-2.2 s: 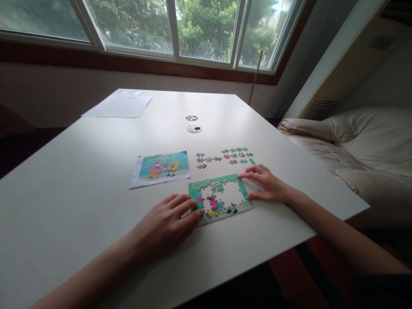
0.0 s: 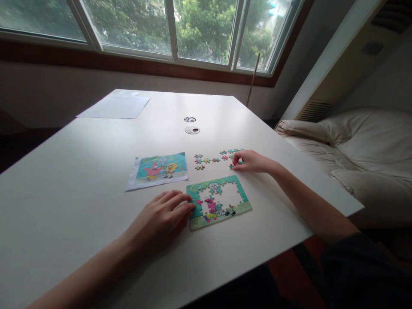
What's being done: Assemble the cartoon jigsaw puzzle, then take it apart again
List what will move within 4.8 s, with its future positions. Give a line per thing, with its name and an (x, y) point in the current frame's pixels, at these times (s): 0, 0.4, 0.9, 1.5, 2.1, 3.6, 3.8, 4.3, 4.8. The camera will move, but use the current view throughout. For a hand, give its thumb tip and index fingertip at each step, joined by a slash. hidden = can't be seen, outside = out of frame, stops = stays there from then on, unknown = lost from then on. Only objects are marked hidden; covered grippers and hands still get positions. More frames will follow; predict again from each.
teal and pink jigsaw piece: (232, 167) (213, 181) (197, 195) (194, 196) (201, 202) hidden hidden hidden (199, 202)
left hand: (189, 213)/(197, 210) (192, 203)/(197, 205) (196, 196)/(196, 200) (193, 195)/(194, 199) (188, 205)/(195, 203) (199, 224)/(209, 207) (198, 223)/(208, 206) (195, 226)/(206, 207) (191, 229)/(199, 219)
right hand: (235, 168)/(234, 167) (215, 182)/(213, 179) (197, 199)/(199, 194) (199, 202)/(198, 192) (207, 208)/(207, 200) (212, 202)/(210, 199) (212, 202)/(210, 199) (213, 202)/(211, 199) (240, 201)/(226, 179)

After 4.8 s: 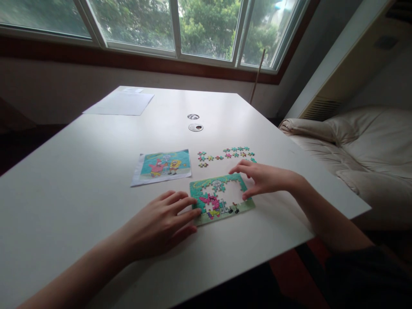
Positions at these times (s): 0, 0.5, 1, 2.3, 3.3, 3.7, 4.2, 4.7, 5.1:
pink jigsaw piece: (228, 155) (228, 155) (228, 155) (231, 158) (206, 207) (206, 205) stops
right hand: (244, 199)/(230, 177) (249, 210)/(233, 177) (249, 210)/(233, 177) (233, 161)/(231, 159) (209, 210)/(209, 207) (207, 207)/(206, 206) (215, 206)/(213, 209) (214, 210)/(212, 212) (220, 210)/(212, 208)

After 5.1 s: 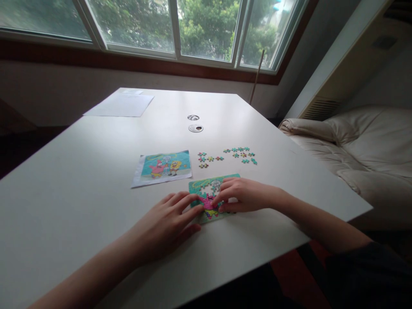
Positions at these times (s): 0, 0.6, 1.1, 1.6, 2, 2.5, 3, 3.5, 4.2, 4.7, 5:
green and pink jigsaw piece: (220, 159) (220, 159) (220, 159) (220, 159) (220, 159) (220, 159) (220, 159) (220, 159) (222, 168) (220, 169) (216, 187)
left hand: (197, 223)/(207, 211) (194, 220)/(201, 211) (193, 220)/(204, 211) (193, 218)/(200, 212) (193, 219)/(201, 211) (188, 205)/(194, 193) (187, 205)/(195, 195) (188, 205)/(194, 194) (188, 205)/(195, 194) (189, 206)/(196, 195) (200, 224)/(211, 210)
right hand: (221, 211)/(213, 209) (249, 214)/(232, 177) (246, 215)/(230, 176) unknown

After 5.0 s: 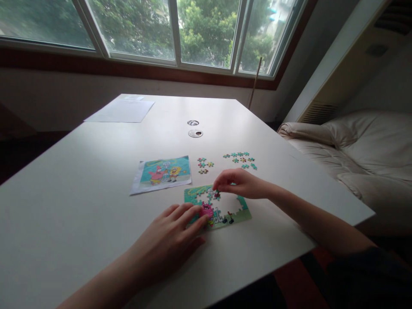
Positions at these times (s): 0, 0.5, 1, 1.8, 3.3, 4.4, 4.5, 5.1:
green and pink jigsaw piece: (216, 194) (214, 204) stops
left hand: (200, 233)/(211, 218) (200, 234)/(212, 219) (201, 234)/(212, 219) (201, 235)/(212, 220) (186, 219)/(194, 203) stops
right hand: (219, 190)/(214, 191) (213, 198)/(206, 197) (212, 200)/(207, 196) (215, 204)/(215, 203) (246, 211)/(234, 184) (203, 162)/(203, 159) stops

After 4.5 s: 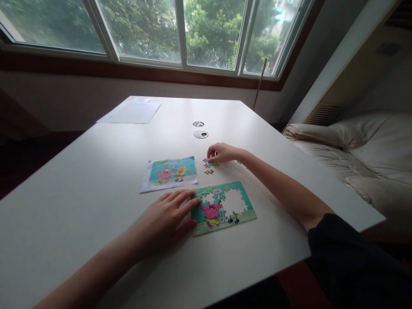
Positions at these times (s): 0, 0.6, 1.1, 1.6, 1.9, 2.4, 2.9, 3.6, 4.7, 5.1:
pink, white and teal jigsaw piece: (207, 160) (206, 159) (214, 187) (212, 201) stops
teal jigsaw piece with pink tip: (207, 166) (207, 166) (207, 166) (207, 166) (207, 166) (207, 166) (207, 166) (207, 165) (214, 186) (207, 199)
left hand: (193, 218)/(201, 202) (193, 218)/(202, 203) (194, 218)/(202, 203) (194, 218)/(203, 203) (194, 218)/(203, 202) (194, 218)/(203, 202) (194, 218)/(203, 203) (194, 218)/(203, 202) (196, 210)/(201, 202) (206, 203)/(204, 208)
right hand: (209, 162)/(208, 160) (211, 160)/(209, 159) (216, 184)/(211, 185) (212, 194)/(208, 200) (210, 195)/(205, 196) (211, 193)/(209, 189) (211, 194)/(214, 188) (207, 168)/(209, 165) (213, 184)/(207, 179) (206, 202)/(202, 191)

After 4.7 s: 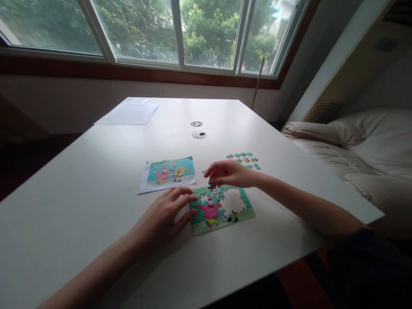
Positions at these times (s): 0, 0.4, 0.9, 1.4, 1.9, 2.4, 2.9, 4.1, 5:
teal jigsaw piece with pink tip: (212, 185) (205, 199) (198, 190) (198, 192) (203, 189) (205, 198) (206, 198) (206, 197) hidden
left hand: (194, 210)/(200, 202) (204, 203)/(203, 208) (197, 192)/(196, 199) (200, 197)/(196, 204) (199, 198)/(198, 194) (199, 204)/(203, 197) (197, 209)/(205, 203) (193, 211)/(199, 200) (200, 225)/(207, 206)
right hand: (211, 184)/(205, 179) (204, 202)/(200, 190) (203, 198)/(206, 195) (206, 194)/(205, 193) (211, 191)/(209, 190) (211, 198)/(211, 196) (218, 199)/(208, 198) (246, 191)/(237, 183) (243, 203)/(232, 183)

